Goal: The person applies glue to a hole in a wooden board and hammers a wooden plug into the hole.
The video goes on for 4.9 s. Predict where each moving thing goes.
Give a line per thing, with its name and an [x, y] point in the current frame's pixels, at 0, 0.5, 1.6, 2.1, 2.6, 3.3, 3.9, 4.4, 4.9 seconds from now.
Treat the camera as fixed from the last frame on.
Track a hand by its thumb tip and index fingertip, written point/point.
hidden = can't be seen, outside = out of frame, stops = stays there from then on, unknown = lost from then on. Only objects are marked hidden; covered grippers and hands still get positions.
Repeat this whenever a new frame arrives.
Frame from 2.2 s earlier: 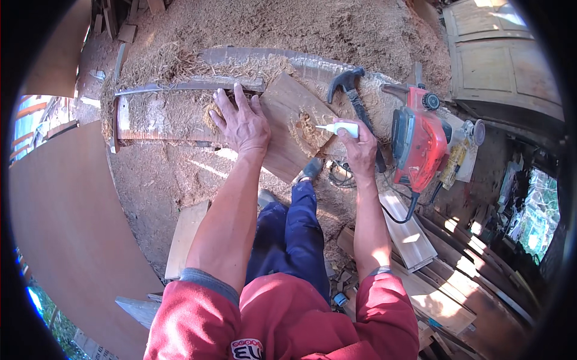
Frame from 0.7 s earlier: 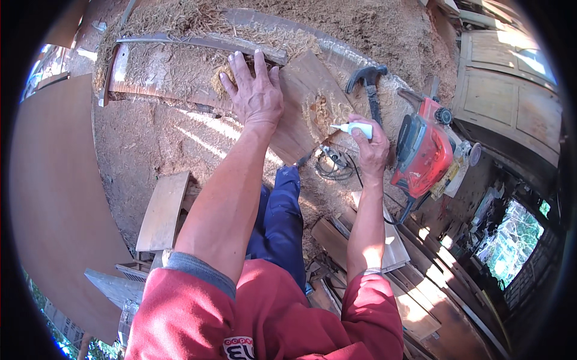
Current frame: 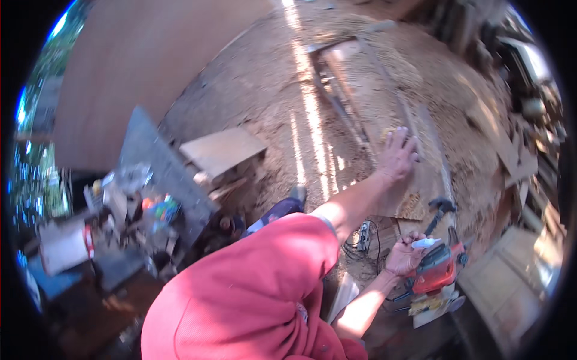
small white glue bottle: [424, 244] [215, 180] [165, 181] stops
claw hammer with black handle: [436, 219] [436, 219] [436, 219] [436, 219] [443, 221] [409, 230] [414, 224] [404, 232] [400, 236]
left hand: [416, 156]/[414, 137] [323, 230]/[326, 211] [339, 201]/[338, 190] [318, 213]/[317, 206] [406, 178]/[412, 165] [416, 174]/[425, 159] unknown
right hand: [420, 251]/[430, 235] [234, 182]/[231, 165] [406, 205]/[414, 196] [389, 149]/[384, 145] [436, 224]/[447, 218] [402, 240]/[413, 236] [406, 229]/[420, 225] [396, 236]/[410, 232] [394, 242]/[407, 240]

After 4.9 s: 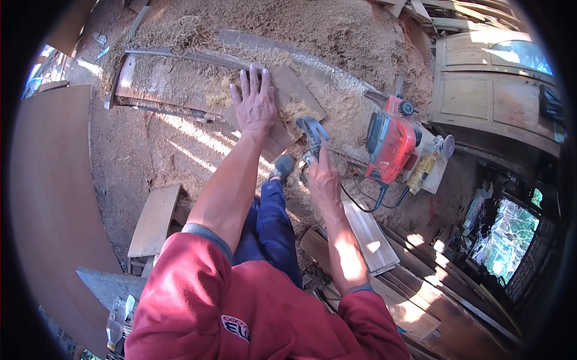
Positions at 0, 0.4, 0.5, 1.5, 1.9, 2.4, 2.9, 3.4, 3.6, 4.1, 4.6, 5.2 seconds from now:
claw hammer with black handle: [316, 148] [317, 142] [328, 126] [328, 154] [311, 149] [301, 132] [310, 124] [313, 125] [316, 133] [314, 148] [314, 131] [309, 147]
right hand: [313, 159]/[324, 144] [312, 156]/[324, 139] [323, 136]/[335, 121] [321, 168]/[329, 155] [309, 166]/[319, 150] [303, 149]/[314, 130] [307, 140]/[320, 118] [311, 140]/[322, 120] [313, 147]/[324, 129] [310, 163]/[323, 143] [307, 144]/[322, 123] [304, 159]/[314, 140]

